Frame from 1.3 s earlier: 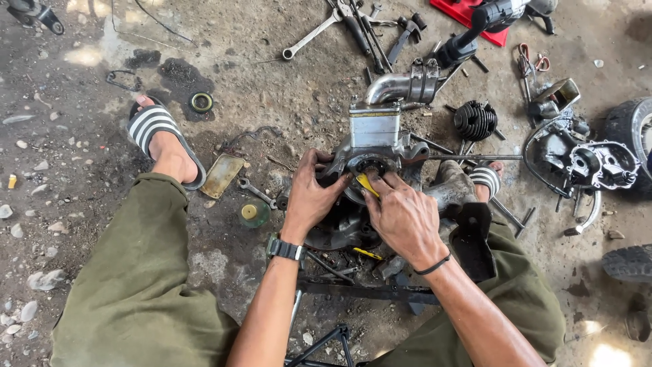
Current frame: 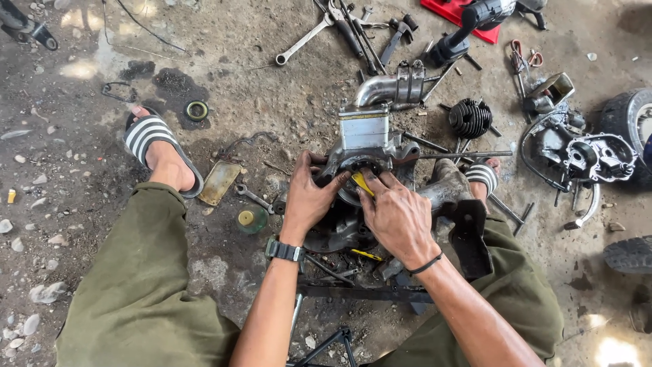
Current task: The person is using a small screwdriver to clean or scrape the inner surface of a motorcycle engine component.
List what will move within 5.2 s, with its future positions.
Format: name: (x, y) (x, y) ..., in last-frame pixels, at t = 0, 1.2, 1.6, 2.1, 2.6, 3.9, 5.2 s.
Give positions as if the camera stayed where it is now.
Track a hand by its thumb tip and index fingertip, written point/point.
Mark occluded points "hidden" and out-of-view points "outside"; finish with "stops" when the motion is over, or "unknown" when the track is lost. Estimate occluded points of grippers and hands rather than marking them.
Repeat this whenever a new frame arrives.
right hand: (365, 191)/(364, 172) (368, 183)/(372, 168) (369, 186)/(375, 173) (372, 189)/(378, 174) (369, 186)/(378, 171) stops

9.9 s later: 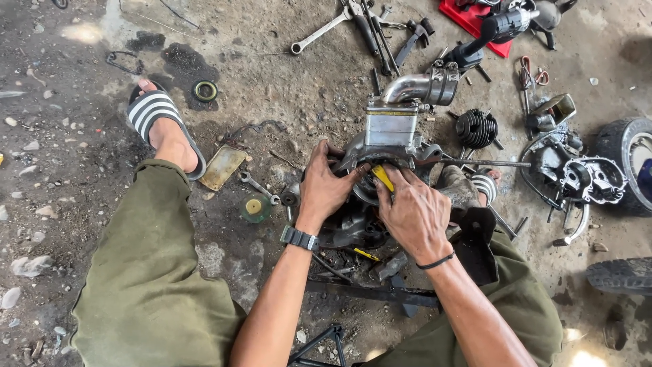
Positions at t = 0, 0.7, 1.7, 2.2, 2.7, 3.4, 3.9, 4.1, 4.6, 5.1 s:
yellow-handled scraping tool: (384, 178) (384, 178) (384, 178) (386, 173) (383, 176) (379, 176) (382, 171) (386, 181) (402, 220) (405, 230)
left hand: (367, 165)/(341, 157) (368, 167)/(341, 158) (369, 165)/(340, 157) (368, 163)/(339, 156) (367, 165)/(338, 155) (368, 163)/(338, 155) (365, 166)/(336, 155) (355, 166)/(330, 146) (358, 206)/(358, 202) (377, 184)/(360, 156)
right hand: (380, 180)/(387, 170) (381, 182)/(386, 168) (380, 181)/(387, 168) (384, 178)/(389, 166) (381, 178)/(385, 166) (379, 177)/(383, 168) (381, 174)/(386, 168) (383, 185)/(387, 177) (398, 222)/(389, 219) (409, 231)/(401, 225)

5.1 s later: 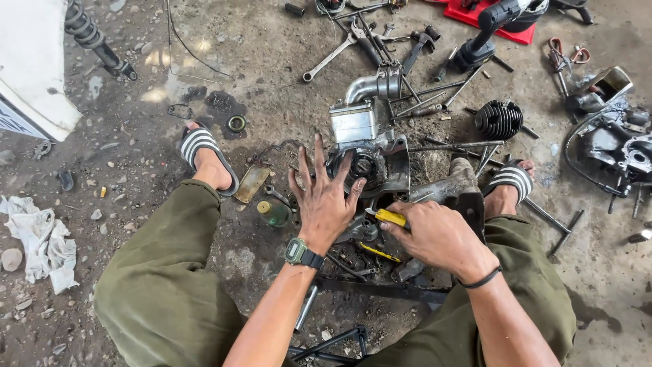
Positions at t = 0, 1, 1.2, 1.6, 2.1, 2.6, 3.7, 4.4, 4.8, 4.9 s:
yellow-handled scraping tool: (390, 217) (363, 244) (356, 248) (358, 240) (379, 202) (350, 181) (360, 173) (355, 173) (354, 173) (357, 166)
left hand: (362, 178)/(350, 156) (348, 241)/(345, 236) (338, 241)/(340, 247) (301, 220)/(314, 233) (349, 189)/(341, 164) (338, 189)/(311, 162) (333, 197)/(316, 167) stops
right hand: (388, 216)/(391, 215) (369, 251)/(370, 236) (357, 254)/(361, 242) (359, 244)/(364, 233) (381, 213)/(384, 197) (351, 192)/(358, 182) (356, 176)/(364, 169) stops

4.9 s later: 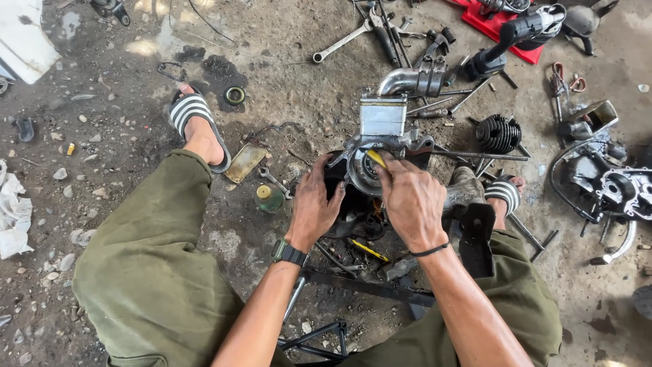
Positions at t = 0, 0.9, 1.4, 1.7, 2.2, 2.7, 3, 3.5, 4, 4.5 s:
yellow-handled scraping tool: (377, 159) (379, 156) (372, 166) (374, 162) (383, 159) (392, 160) stops
left hand: (341, 184)/(328, 154) (343, 186)/(328, 155) (342, 188)/(329, 155) (342, 188)/(329, 156) (344, 188)/(330, 156) (356, 186)/(333, 154) stops
right hand: (380, 167)/(383, 161) (384, 167)/(384, 153) (382, 175)/(380, 159) (382, 175)/(379, 166) (393, 169)/(391, 160) (400, 168)/(401, 163) (401, 168)/(404, 162) (398, 171)/(402, 162) (394, 174)/(395, 162) (395, 174)/(395, 162)

